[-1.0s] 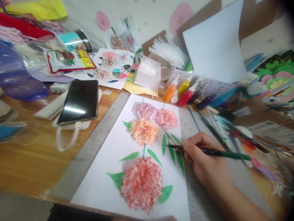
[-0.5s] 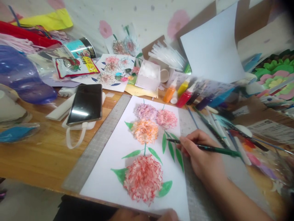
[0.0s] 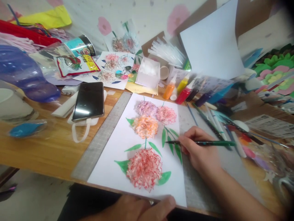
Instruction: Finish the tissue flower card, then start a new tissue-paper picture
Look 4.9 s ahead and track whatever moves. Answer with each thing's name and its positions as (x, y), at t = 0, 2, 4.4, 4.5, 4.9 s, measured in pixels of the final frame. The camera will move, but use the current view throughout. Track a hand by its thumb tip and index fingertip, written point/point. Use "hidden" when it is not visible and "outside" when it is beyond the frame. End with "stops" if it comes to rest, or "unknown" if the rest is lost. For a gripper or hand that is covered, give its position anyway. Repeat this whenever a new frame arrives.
green brush pen: (200, 143) (201, 146) (202, 141) (210, 138) (231, 158)
right hand: (178, 134)/(185, 142) (177, 138)/(185, 146) (181, 131)/(187, 139) (188, 128)/(193, 136) (206, 142)/(204, 141)

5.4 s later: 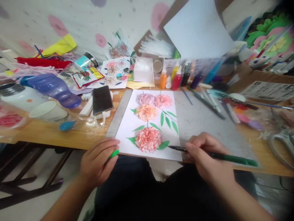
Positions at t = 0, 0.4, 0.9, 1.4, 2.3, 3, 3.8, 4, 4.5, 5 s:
green brush pen: (213, 156) (198, 164) (196, 165) (203, 162) (207, 159) (206, 153) (183, 155) (185, 155) (193, 155) (196, 154)
right hand: (186, 144)/(195, 153) (171, 150)/(179, 159) (170, 151)/(176, 160) (177, 149)/(183, 158) (179, 144)/(185, 154) (186, 143)/(191, 149) (176, 149)/(176, 154) (177, 147)/(176, 152) (182, 147)/(183, 151) (185, 144)/(184, 148)

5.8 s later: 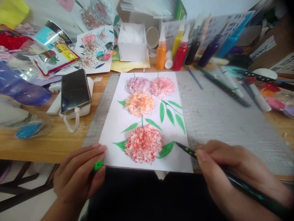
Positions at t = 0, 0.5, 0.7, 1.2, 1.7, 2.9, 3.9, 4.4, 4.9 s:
green brush pen: (230, 179) (221, 186) (215, 187) (218, 182) (221, 179) (226, 173) (231, 173) (261, 168) (220, 206)
left hand: (102, 162)/(105, 156) (100, 162)/(105, 157) (101, 162)/(104, 157) (102, 161)/(105, 157) (103, 161)/(105, 157) (103, 161)/(105, 157) (103, 161)/(105, 158) (102, 160)/(104, 158) (101, 167)/(106, 164)
right hand: (200, 152)/(202, 164) (196, 165)/(198, 179) (191, 169)/(195, 181) (193, 164)/(195, 176) (194, 163)/(201, 173) (197, 157)/(203, 167) (197, 152)/(202, 160) (223, 150)/(235, 155) (197, 190)/(191, 182)

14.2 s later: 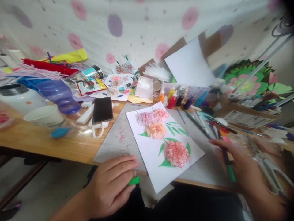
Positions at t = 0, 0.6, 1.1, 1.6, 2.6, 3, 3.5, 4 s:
green brush pen: (226, 157) (189, 150) (185, 151) (186, 151) (183, 158) (179, 161) (182, 160) (182, 162)
bright green pen cap: (134, 181) (149, 179) (150, 180) (151, 182) (151, 177) stops
left hand: (130, 181)/(138, 176) (144, 178)/(148, 171) (142, 177)/(148, 173) (147, 185)/(148, 174) (144, 172)/(149, 171) (143, 169)/(148, 171) (144, 168)/(148, 170) (144, 171)/(148, 170)
right hand: (215, 149)/(210, 141) (177, 148)/(176, 144) (177, 152)/(175, 148) (180, 153)/(177, 147) (178, 159)/(174, 154) (174, 159)/(174, 159) (179, 159)/(179, 160) (180, 163)/(177, 161)

